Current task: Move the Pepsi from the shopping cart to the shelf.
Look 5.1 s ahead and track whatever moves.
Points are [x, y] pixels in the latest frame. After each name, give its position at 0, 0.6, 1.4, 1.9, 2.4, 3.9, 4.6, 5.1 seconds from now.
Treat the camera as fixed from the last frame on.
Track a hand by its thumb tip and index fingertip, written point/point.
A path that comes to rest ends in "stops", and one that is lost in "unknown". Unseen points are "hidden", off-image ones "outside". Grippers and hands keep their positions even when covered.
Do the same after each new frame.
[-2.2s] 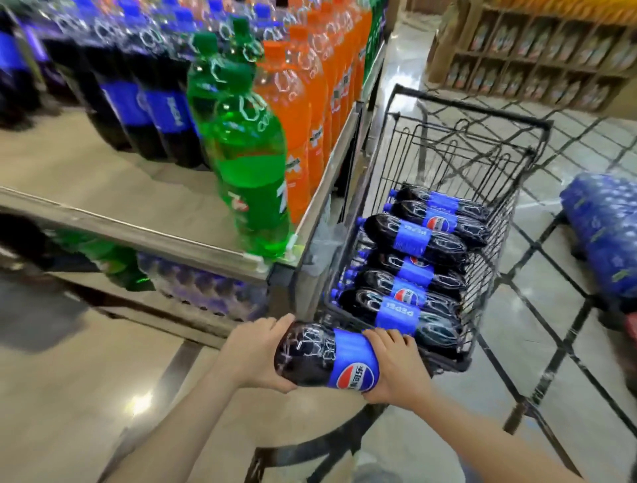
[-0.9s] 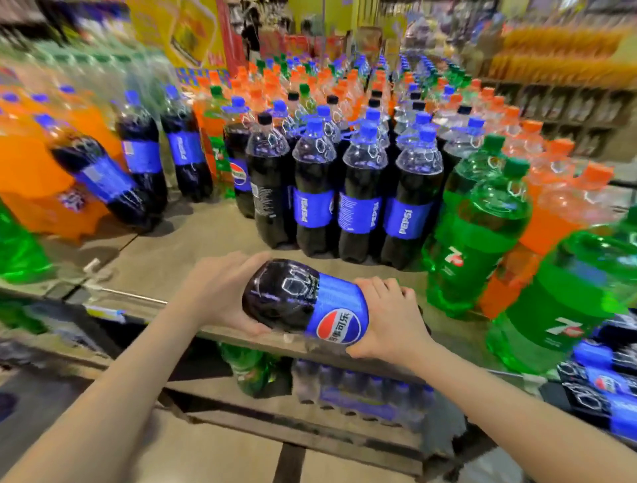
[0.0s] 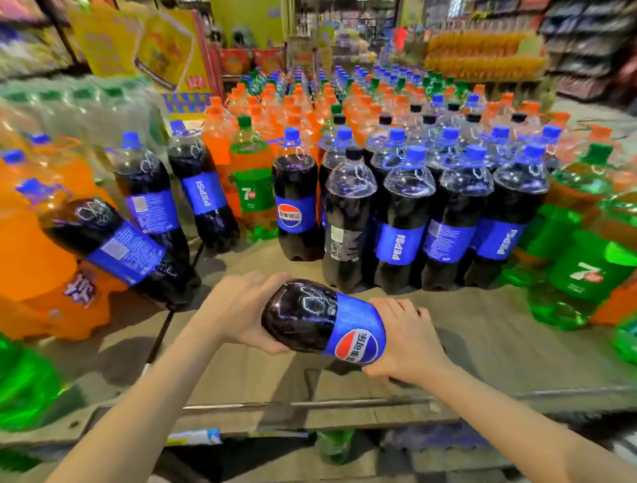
large Pepsi bottle with blue label: [343, 326] [257, 267] [295, 238] [311, 248] [299, 230] [297, 235] stops
left hand: [293, 347]/[287, 286] [208, 267]/[214, 218] [278, 227]/[270, 167] [320, 267]/[286, 195] [313, 250]/[269, 189] [375, 378]/[358, 346] outside/[569, 452] outside
right hand: [364, 369]/[370, 315] [261, 299]/[281, 257] [270, 265]/[316, 230] [339, 259]/[357, 214] [337, 224]/[350, 169] [423, 413]/[429, 366] outside outside

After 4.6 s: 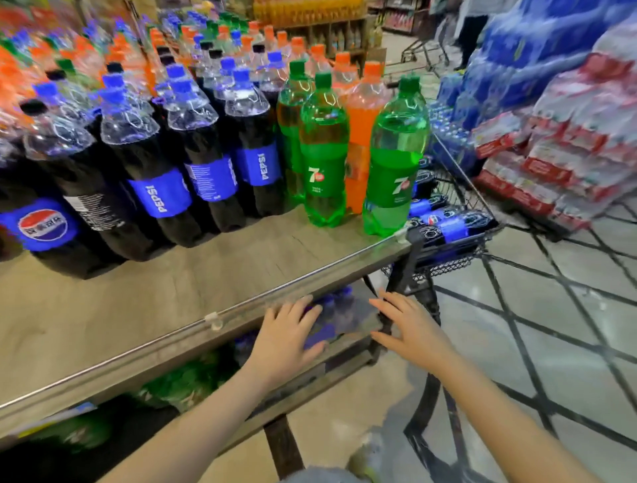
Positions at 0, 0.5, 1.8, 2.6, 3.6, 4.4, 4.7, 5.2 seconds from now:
large Pepsi bottle with blue label: [453, 229] [453, 229] [453, 229] [446, 235] [487, 256] [453, 354] [404, 368] [324, 367]
left hand: [323, 344]/[315, 314] [420, 294]/[410, 272] [447, 235]/[426, 224] [445, 240]/[414, 231] [506, 269]/[456, 255] [477, 395]/[408, 364] [426, 411]/[361, 383] [325, 407]/[273, 371]
right hand: [371, 330]/[370, 300] [455, 286]/[449, 259] [483, 223]/[470, 209] [466, 238]/[440, 221] [512, 260]/[470, 243] [483, 356]/[431, 330] [435, 369]/[384, 343] [356, 375]/[313, 339]

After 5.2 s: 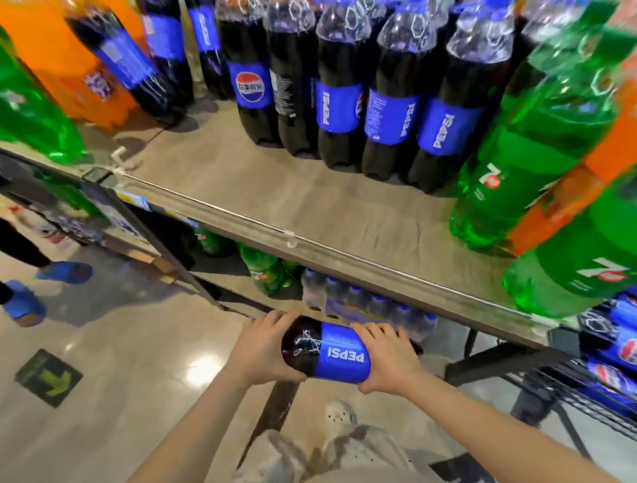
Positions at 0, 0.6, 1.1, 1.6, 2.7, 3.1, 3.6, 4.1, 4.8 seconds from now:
large Pepsi bottle with blue label: [338, 352] [321, 278] [356, 183] [349, 164] [434, 154] [439, 157] [455, 140] [449, 145] [449, 145]
left hand: [306, 379]/[301, 313] [268, 284]/[300, 221] [304, 189]/[333, 121] [309, 166]/[332, 110] [442, 173]/[439, 64] [432, 205]/[403, 108] [448, 186]/[422, 94] [408, 226]/[414, 190] [346, 374]/[358, 331]
right hand: [357, 387]/[353, 323] [318, 328]/[354, 269] [349, 236]/[392, 176] [345, 204]/[377, 155] [463, 201]/[530, 145] [504, 146]/[591, 63] [508, 150]/[581, 79] [445, 238]/[485, 202] [393, 418]/[417, 378]

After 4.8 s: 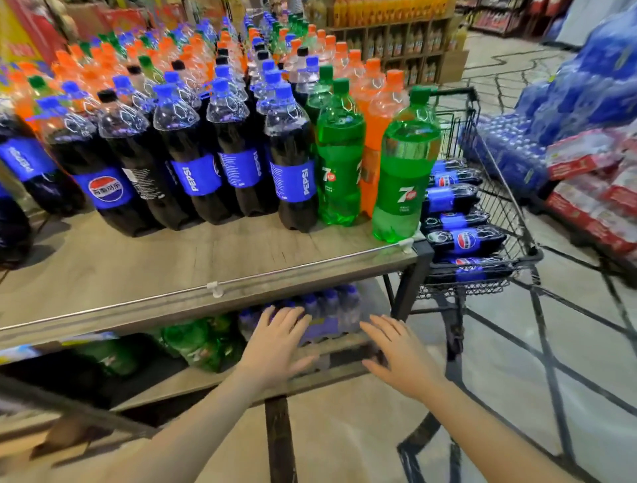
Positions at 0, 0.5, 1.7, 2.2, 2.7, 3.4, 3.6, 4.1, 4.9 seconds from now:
large Pepsi bottle with blue label: [443, 199] [443, 199] [443, 199] [443, 199] [443, 199] [442, 199] [444, 201] [444, 200] [511, 213]
left hand: [316, 354]/[307, 323] [472, 389]/[442, 359] [493, 252]/[469, 243] [487, 218]/[462, 220] [431, 206]/[411, 190] [434, 213]/[414, 198] [438, 214]/[416, 199] [439, 213]/[417, 199] [511, 234]/[478, 207]
right hand: [363, 359]/[362, 324] [528, 383]/[513, 342] [538, 253]/[527, 234] [520, 209]/[507, 194] [464, 195]/[454, 180] [465, 209]/[447, 194] [467, 209]/[444, 196] [464, 209]/[440, 195] [535, 229]/[502, 207]

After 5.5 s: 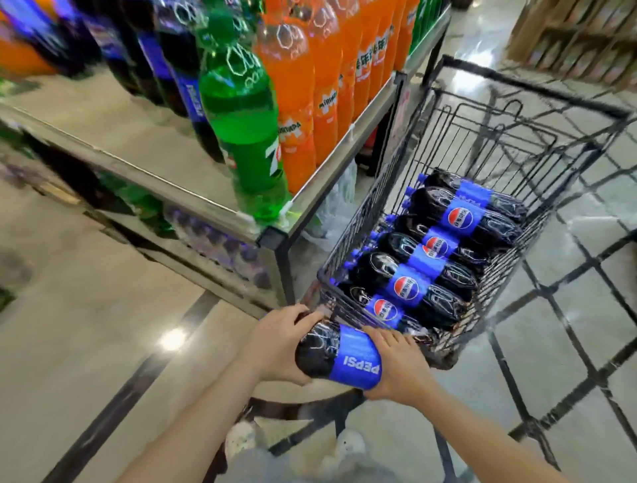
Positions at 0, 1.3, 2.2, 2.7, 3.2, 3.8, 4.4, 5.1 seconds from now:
large Pepsi bottle with blue label: [352, 357] [117, 259] [49, 160] [81, 90] [122, 79] [111, 56] [111, 58] [153, 75]
left hand: [312, 381]/[320, 317] [72, 276]/[96, 234] [5, 157]/[38, 120] [37, 88]/[62, 45] [80, 71]/[107, 36] [88, 47]/outside [123, 61]/outside [163, 112]/[115, 36]
right hand: [365, 406]/[368, 339] [122, 282]/[137, 242] [40, 185]/[80, 154] [74, 122]/[104, 83] [113, 105]/[146, 66] [122, 98]/[123, 53] [151, 86]/[168, 42] [166, 55]/outside

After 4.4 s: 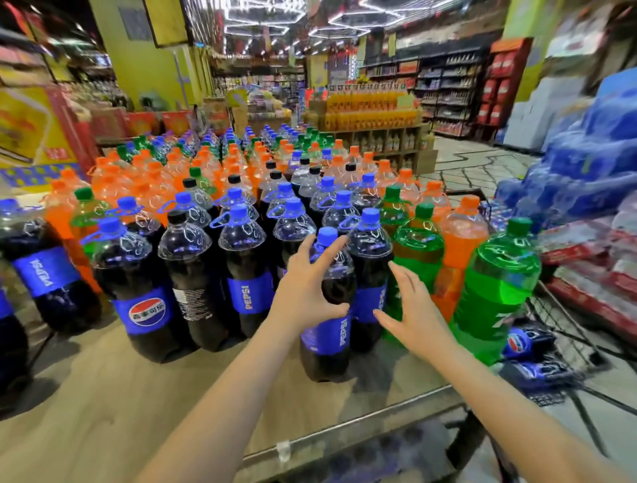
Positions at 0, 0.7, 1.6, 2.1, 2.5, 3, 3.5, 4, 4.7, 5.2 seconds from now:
large Pepsi bottle with blue label: [327, 311] [326, 306] [315, 297] [315, 297] [315, 297] [315, 297] hidden hidden hidden hidden
left hand: [346, 305]/[346, 235] [347, 335]/[297, 290] [335, 336]/[296, 298] [378, 453]/[349, 415] outside outside/[603, 466] outside/[597, 376] [594, 347]/[559, 335] [512, 305]/[488, 295] [454, 291]/[430, 274]
right hand: [375, 311]/[391, 263] [354, 278]/[360, 224] [370, 321]/[380, 279] [438, 452]/[430, 407] outside outside outside outside/[622, 337] [543, 292]/[527, 277] [484, 283]/[469, 265]

